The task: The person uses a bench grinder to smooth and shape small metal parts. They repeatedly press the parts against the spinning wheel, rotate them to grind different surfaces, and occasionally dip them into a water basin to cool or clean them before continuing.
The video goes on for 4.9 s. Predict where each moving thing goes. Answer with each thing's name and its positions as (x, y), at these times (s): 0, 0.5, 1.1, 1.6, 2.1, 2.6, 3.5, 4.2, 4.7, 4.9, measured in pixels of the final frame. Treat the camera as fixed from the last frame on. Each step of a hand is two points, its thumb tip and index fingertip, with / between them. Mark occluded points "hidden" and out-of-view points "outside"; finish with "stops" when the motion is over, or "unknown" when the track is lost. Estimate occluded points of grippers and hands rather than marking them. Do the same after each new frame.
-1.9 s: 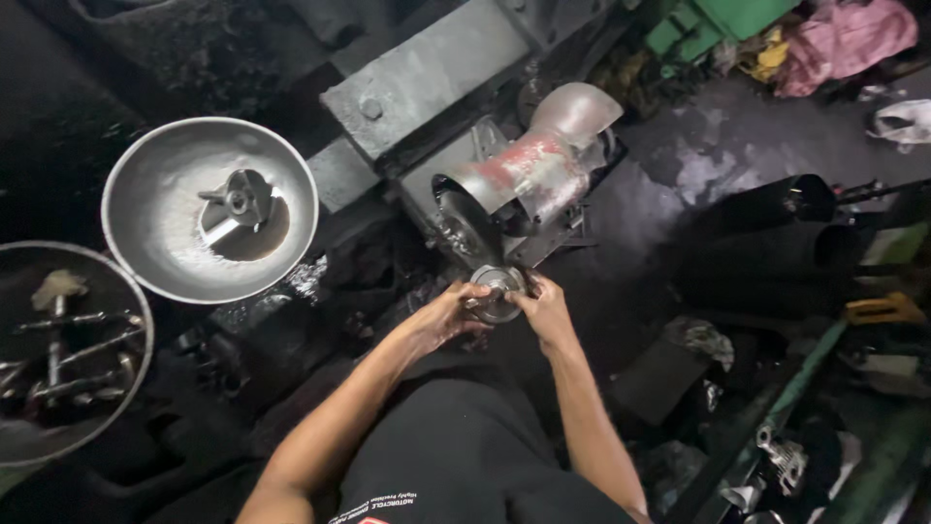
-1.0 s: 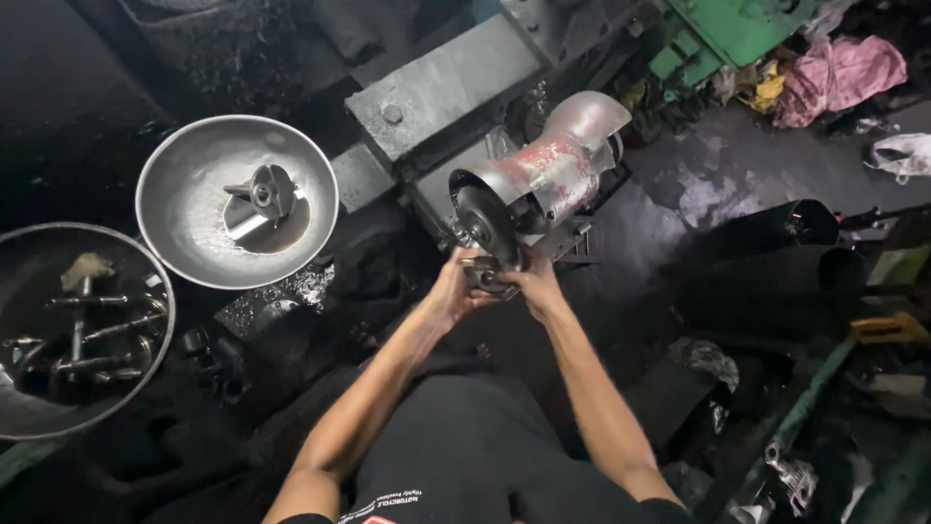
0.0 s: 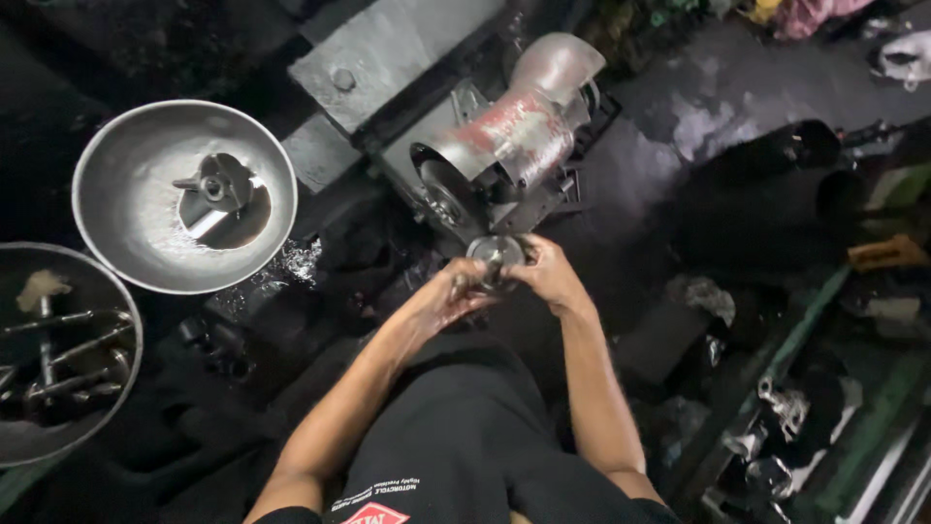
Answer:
steel crankshaft half (disc with shaft): (496, 262) (481, 252) (468, 247) (472, 247) (500, 264) (484, 258) (479, 261) (474, 256) (480, 278) (483, 269)
left hand: (479, 269)/(497, 277) (467, 235)/(492, 242) (452, 232)/(472, 242) (458, 224)/(475, 243) (474, 253)/(496, 262) (460, 255)/(477, 258) (448, 246)/(478, 252) (447, 237)/(479, 249) (457, 257)/(485, 268) (457, 263)/(488, 274)
right hand: (504, 277)/(500, 249) (498, 249)/(501, 225) (480, 253)/(479, 237) (484, 244)/(490, 229) (504, 276)/(509, 263) (494, 270)/(493, 252) (484, 277)/(486, 260) (485, 269)/(486, 259) (492, 284)/(492, 277) (492, 283)/(494, 272)

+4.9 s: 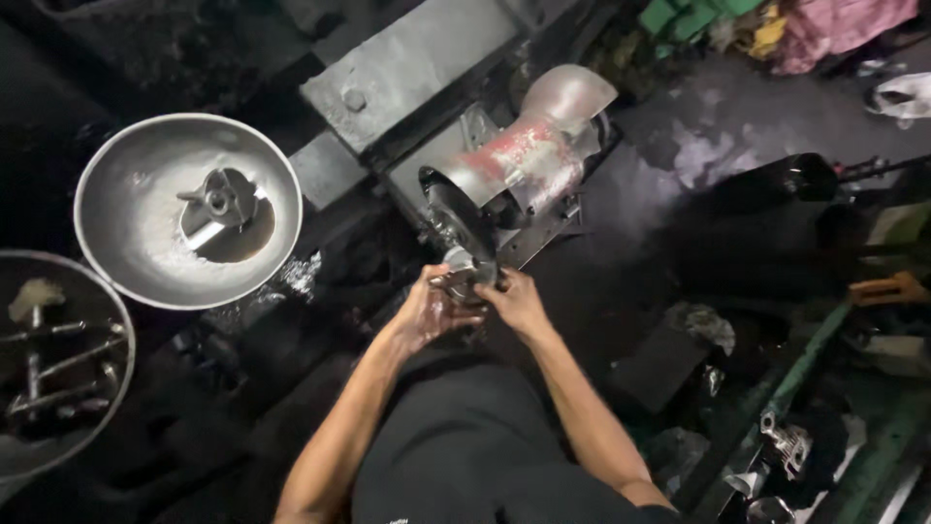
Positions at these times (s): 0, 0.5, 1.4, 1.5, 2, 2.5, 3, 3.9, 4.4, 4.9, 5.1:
left hand: (442, 271)/(473, 281) (441, 257)/(463, 262) (449, 263)/(468, 269) (444, 260)/(465, 268) (448, 282)/(455, 282) (451, 250)/(475, 259) (432, 252)/(462, 260) (438, 247)/(471, 255) (426, 248)/(465, 249) (410, 257)/(459, 267) (403, 253)/(458, 267)
right hand: (478, 289)/(479, 278) (473, 259)/(472, 260) (483, 277)/(484, 259) (479, 283)/(479, 268) (478, 291)/(478, 276) (485, 270)/(494, 242) (473, 269)/(474, 238) (481, 271)/(490, 239) (470, 276)/(472, 256) (466, 282)/(473, 269) (464, 276)/(471, 270)

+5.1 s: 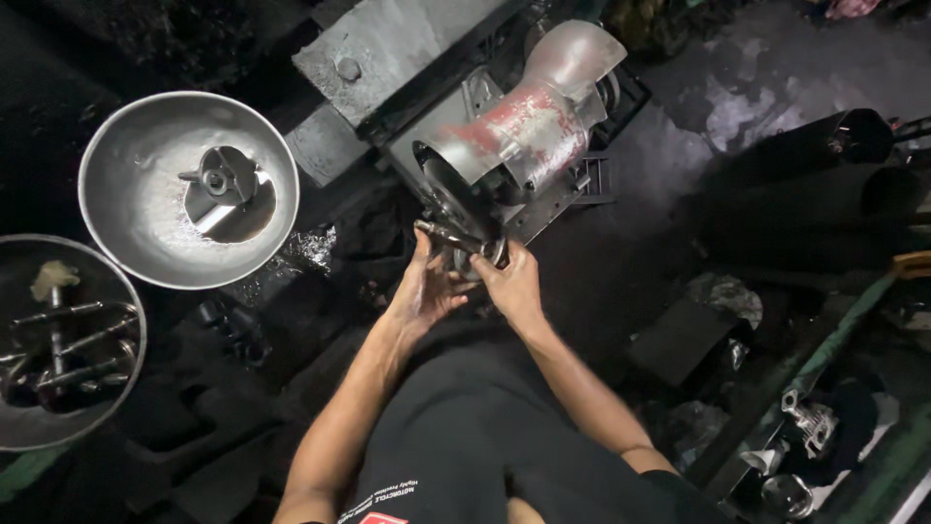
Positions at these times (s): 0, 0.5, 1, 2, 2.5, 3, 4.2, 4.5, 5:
steel crankshaft half (disc with shaft): (474, 247) (475, 246) (483, 251) (480, 247) (487, 250) (490, 254) (475, 250) (509, 262) (497, 273)
left hand: (414, 234)/(474, 248) (418, 244)/(471, 234) (428, 244)/(483, 241) (421, 240)/(484, 238) (429, 241)/(491, 240) (434, 244)/(497, 248) (419, 241)/(470, 231) (459, 248)/(510, 258) (446, 261)/(502, 262)
right hand: (477, 259)/(486, 253) (481, 254)/(488, 248) (487, 256)/(501, 227) (482, 253)/(497, 238) (489, 262)/(503, 241) (495, 264)/(511, 243) (479, 261)/(491, 253) (510, 274)/(526, 261) (497, 290)/(508, 255)

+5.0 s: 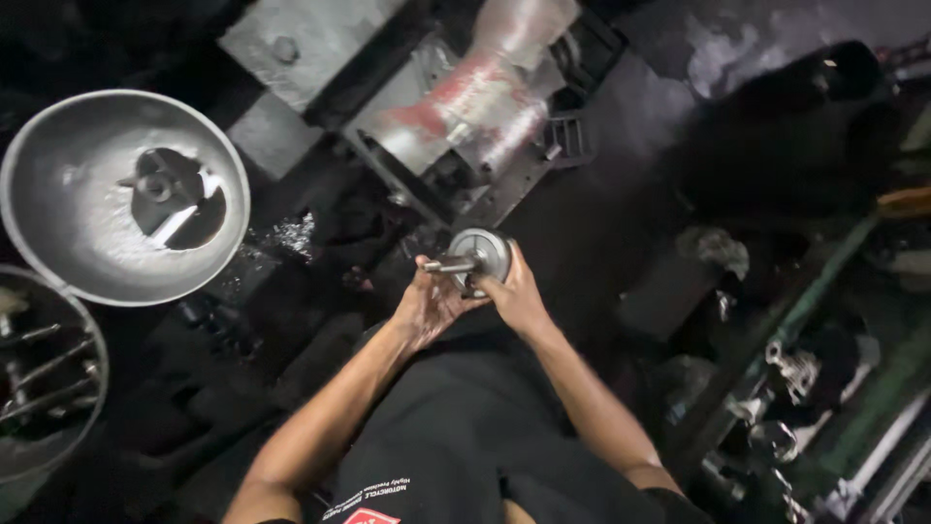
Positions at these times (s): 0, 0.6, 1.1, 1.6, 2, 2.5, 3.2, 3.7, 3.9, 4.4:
steel crankshaft half (disc with shaft): (476, 261) (455, 243) (464, 235) (467, 239) (461, 237) (476, 246) (459, 242) (464, 244) (466, 236) (496, 280)
left hand: (419, 255)/(480, 248) (394, 243)/(461, 224) (404, 239)/(463, 223) (404, 242)/(473, 227) (396, 243)/(465, 227) (416, 239)/(480, 234) (397, 239)/(463, 235) (397, 250)/(462, 227) (404, 237)/(469, 224) (434, 281)/(490, 249)
right hand: (478, 278)/(487, 240) (462, 248)/(475, 207) (467, 250)/(478, 214) (471, 252)/(496, 221) (463, 253)/(491, 219) (479, 255)/(500, 221) (462, 254)/(481, 223) (466, 258)/(493, 221) (467, 254)/(489, 211) (491, 313)/(522, 267)

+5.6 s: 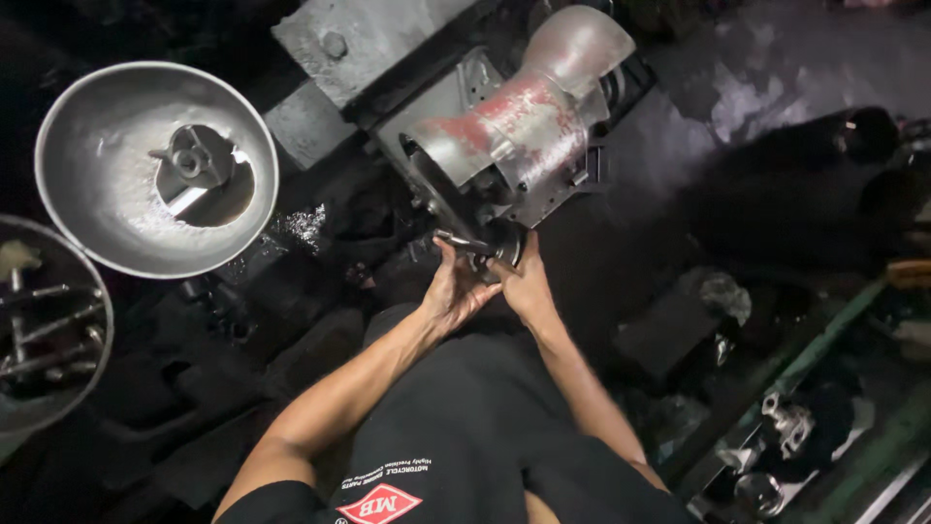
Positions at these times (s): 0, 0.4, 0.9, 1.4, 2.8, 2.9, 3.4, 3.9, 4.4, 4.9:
steel crankshaft half (disc with shaft): (495, 246) (491, 247) (485, 246) (495, 245) (488, 242) (491, 242) (492, 243) (486, 243) (519, 254) (512, 277)
left hand: (437, 238)/(494, 237) (434, 238)/(494, 235) (425, 236)/(488, 229) (439, 234)/(496, 235) (429, 229)/(490, 234) (431, 230)/(492, 233) (434, 236)/(495, 234) (423, 239)/(484, 228) (466, 241)/(523, 253) (461, 276)/(511, 261)
right hand: (491, 261)/(512, 223) (491, 260)/(516, 220) (485, 256)/(506, 217) (492, 260)/(523, 225) (486, 254)/(505, 221) (489, 256)/(512, 222) (492, 257)/(521, 220) (485, 257)/(511, 221) (518, 272)/(550, 240) (508, 292)/(518, 256)

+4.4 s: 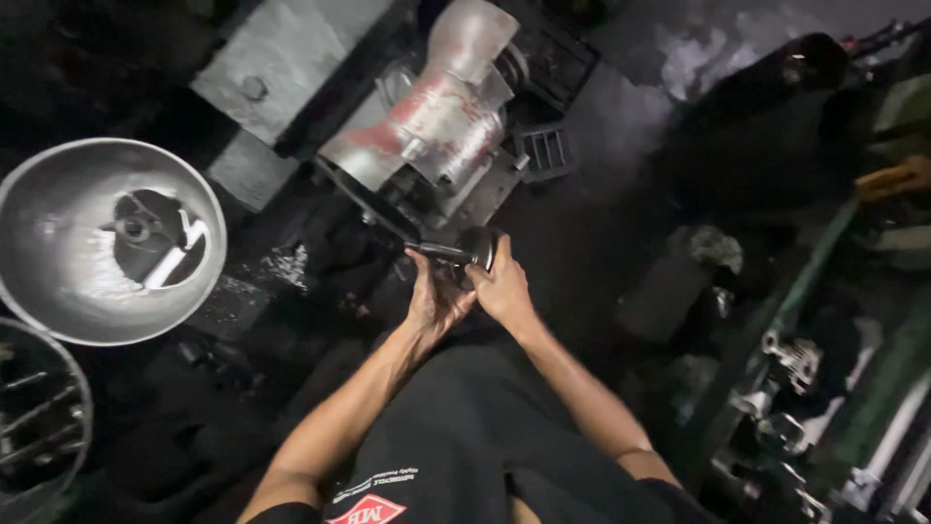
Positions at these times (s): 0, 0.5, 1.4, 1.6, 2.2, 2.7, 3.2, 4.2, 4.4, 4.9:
steel crankshaft half (disc with shaft): (470, 253) (460, 277) (438, 250) (421, 248) (454, 245) (436, 249) (432, 250) (449, 252) (448, 251) (434, 254)
left hand: (410, 252)/(474, 251) (403, 287)/(459, 262) (377, 252)/(444, 234) (353, 261)/(422, 232) (390, 250)/(459, 240) (373, 254)/(439, 239) (367, 257)/(437, 234) (385, 257)/(456, 243) (384, 254)/(456, 241) (368, 261)/(440, 242)
right hand: (473, 271)/(499, 233) (461, 293)/(464, 255) (441, 270)/(451, 223) (423, 265)/(434, 217) (453, 265)/(461, 223) (437, 266)/(446, 222) (439, 266)/(455, 221) (450, 271)/(474, 223) (449, 270)/(471, 223) (436, 271)/(453, 225)

